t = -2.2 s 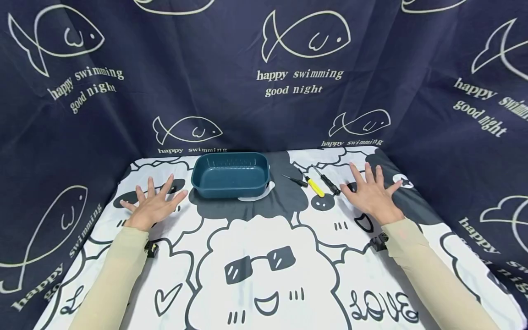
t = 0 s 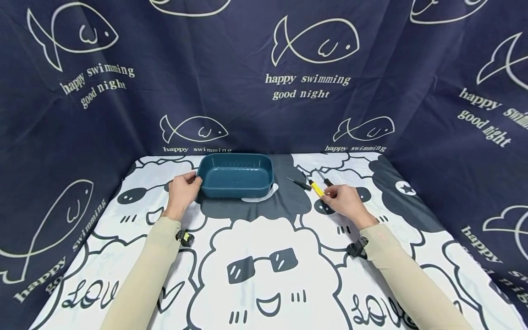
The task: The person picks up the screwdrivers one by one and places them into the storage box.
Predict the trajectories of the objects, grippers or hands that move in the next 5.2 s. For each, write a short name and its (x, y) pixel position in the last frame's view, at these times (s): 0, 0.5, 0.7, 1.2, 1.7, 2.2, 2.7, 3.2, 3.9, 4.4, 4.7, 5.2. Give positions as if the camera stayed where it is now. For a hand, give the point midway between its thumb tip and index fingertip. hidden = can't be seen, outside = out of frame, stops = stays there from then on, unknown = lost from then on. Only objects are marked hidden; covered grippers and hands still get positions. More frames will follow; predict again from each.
yellow-handled screwdriver: (314, 186) (314, 186) (315, 187) (315, 186) (317, 179) (303, 168) (279, 161) (256, 163) (237, 168) (233, 172) (232, 174) (232, 177)
right hand: (329, 195) (328, 198) (328, 199) (330, 197) (334, 187) (321, 177) (297, 169) (275, 169) (255, 172) (250, 175) stops

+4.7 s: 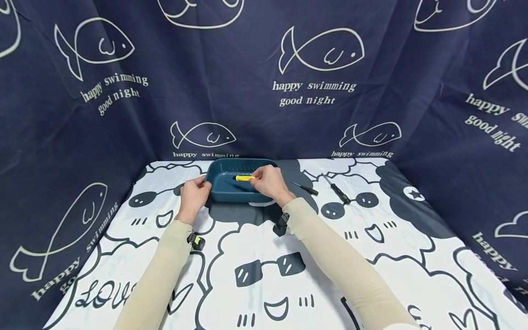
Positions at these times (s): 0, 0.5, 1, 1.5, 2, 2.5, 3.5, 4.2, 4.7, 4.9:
yellow-handled screwdriver: (239, 178) (239, 181) (238, 190) stops
right hand: (256, 180) (254, 180) (260, 175) (284, 170) (306, 170) (319, 173) (319, 184) (317, 190) stops

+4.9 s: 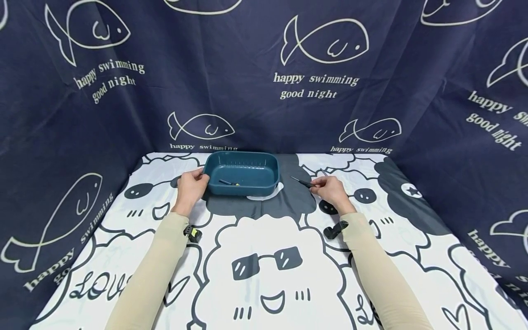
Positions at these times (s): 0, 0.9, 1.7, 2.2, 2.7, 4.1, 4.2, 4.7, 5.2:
small thin black screwdriver: (305, 183) (307, 178) (302, 164) (292, 159) (276, 159) (244, 167) (243, 168) (242, 183) (242, 183)
right hand: (316, 187) (317, 182) (316, 168) (306, 163) (287, 164) (255, 171) stops

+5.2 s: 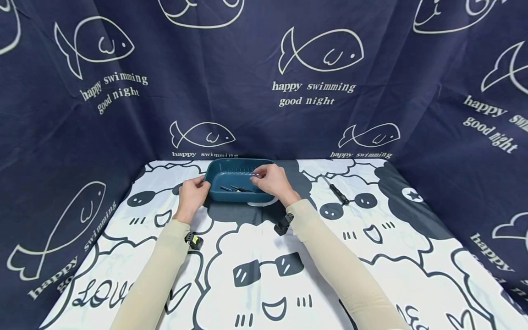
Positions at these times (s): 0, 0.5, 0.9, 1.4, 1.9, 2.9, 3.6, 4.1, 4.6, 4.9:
right hand: (257, 176) (268, 173) (286, 174) (313, 175) (339, 179) (348, 194) (347, 198) (348, 197) (348, 194) (346, 188)

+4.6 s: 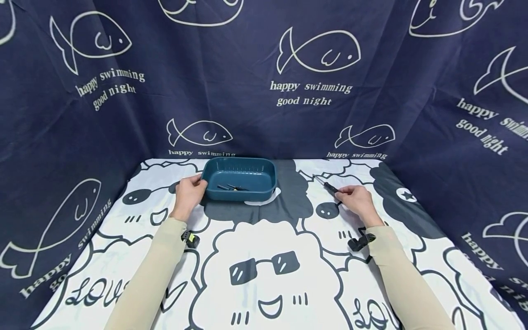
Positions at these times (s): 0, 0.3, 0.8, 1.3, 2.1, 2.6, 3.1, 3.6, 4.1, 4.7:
larger black-handled screwdriver: (331, 188) (330, 183) (326, 176) (312, 173) (278, 169) (259, 169) (250, 173) (248, 175) (246, 180) (250, 182)
right hand: (344, 194) (342, 188) (339, 181) (325, 178) (292, 174) (272, 173) (262, 177) (259, 179) (257, 181) (266, 174)

